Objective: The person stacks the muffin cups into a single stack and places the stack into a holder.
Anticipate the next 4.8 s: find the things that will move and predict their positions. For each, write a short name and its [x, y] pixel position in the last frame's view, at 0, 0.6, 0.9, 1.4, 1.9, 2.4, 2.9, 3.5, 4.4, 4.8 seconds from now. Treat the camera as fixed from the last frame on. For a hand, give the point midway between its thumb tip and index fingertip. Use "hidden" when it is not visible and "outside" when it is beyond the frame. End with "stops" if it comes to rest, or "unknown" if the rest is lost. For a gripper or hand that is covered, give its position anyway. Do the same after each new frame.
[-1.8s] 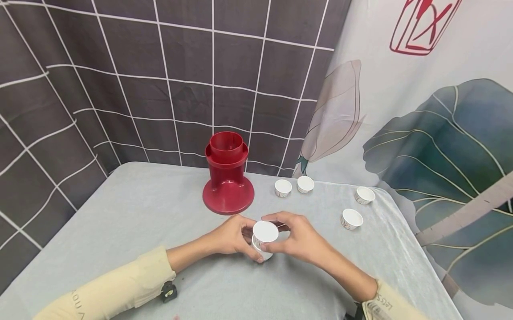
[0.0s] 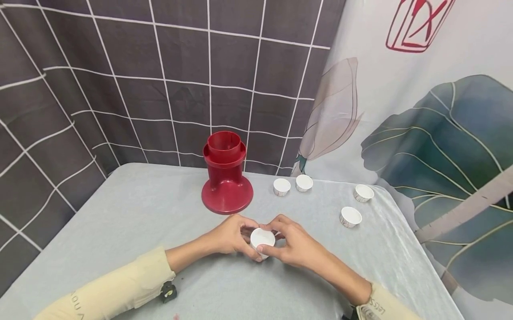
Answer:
right hand: [262, 242] [262, 242] [262, 241] [262, 241] [267, 236] [280, 230] [291, 223] [310, 215] [337, 204] [344, 205]

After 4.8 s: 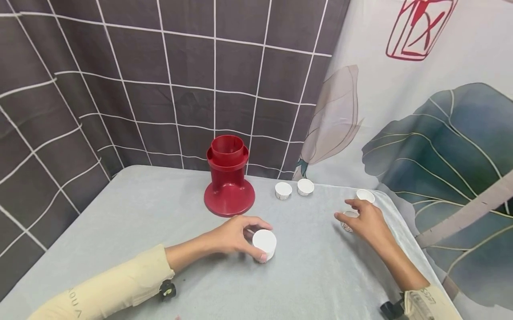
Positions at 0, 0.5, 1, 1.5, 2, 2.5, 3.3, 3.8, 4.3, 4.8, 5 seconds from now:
white paper muffin cup: [349, 220] [350, 219] [349, 220] [346, 215] [335, 214] [325, 212] [305, 210] [298, 212] [287, 216] [276, 223] [270, 228]
right hand: [345, 209] [353, 217] [354, 219] [347, 215] [336, 214] [324, 212] [306, 209] [298, 210] [287, 217] [275, 225] [270, 229]

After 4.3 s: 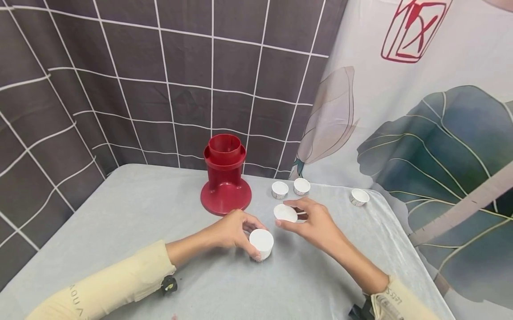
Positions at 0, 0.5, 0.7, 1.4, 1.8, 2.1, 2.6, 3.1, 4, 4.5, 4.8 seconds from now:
white paper muffin cup: [285, 214] [275, 221] [269, 226] [263, 236] stops
right hand: [284, 215] [272, 223] [267, 228] [260, 238] [262, 239] [262, 242] [262, 240] [263, 240] [263, 241] [276, 233] [288, 223]

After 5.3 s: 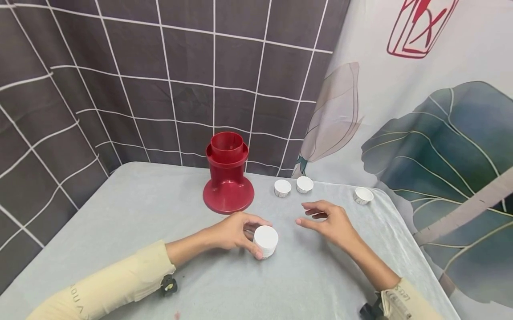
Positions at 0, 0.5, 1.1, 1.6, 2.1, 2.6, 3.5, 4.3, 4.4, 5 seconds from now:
white paper muffin cup: [363, 196] [363, 196] [363, 196] [363, 196] [363, 196] [363, 196] [362, 194] [357, 194] [355, 193] [338, 189]
right hand: [304, 214] [312, 210] [322, 202] [334, 195] [347, 190] [361, 190] [370, 193] [363, 193] [359, 192] [343, 187]

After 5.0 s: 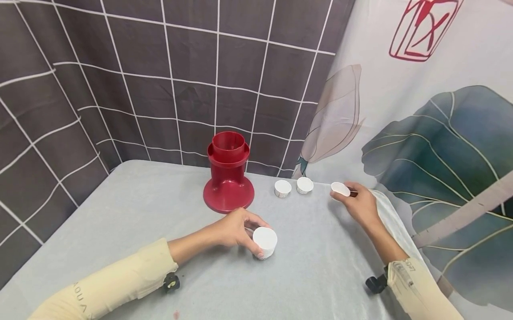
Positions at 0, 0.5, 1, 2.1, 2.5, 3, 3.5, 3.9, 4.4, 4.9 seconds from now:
white paper muffin cup: [340, 190] [327, 190] [318, 192] [294, 203] [281, 212] [269, 226] [266, 235] stops
right hand: [343, 188] [330, 188] [320, 190] [295, 202] [282, 212] [270, 227] [266, 236] stops

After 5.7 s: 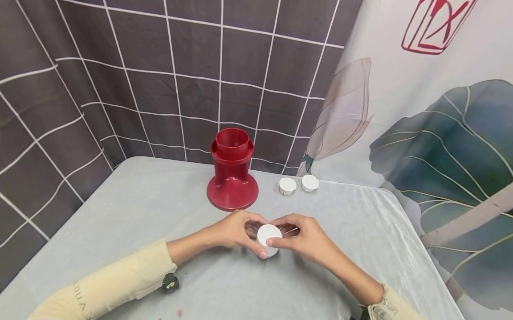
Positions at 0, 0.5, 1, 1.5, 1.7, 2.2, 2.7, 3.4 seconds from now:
right hand: [273, 235] [285, 211] [293, 197] [293, 192] [292, 191] [291, 187] [287, 183] [286, 186]

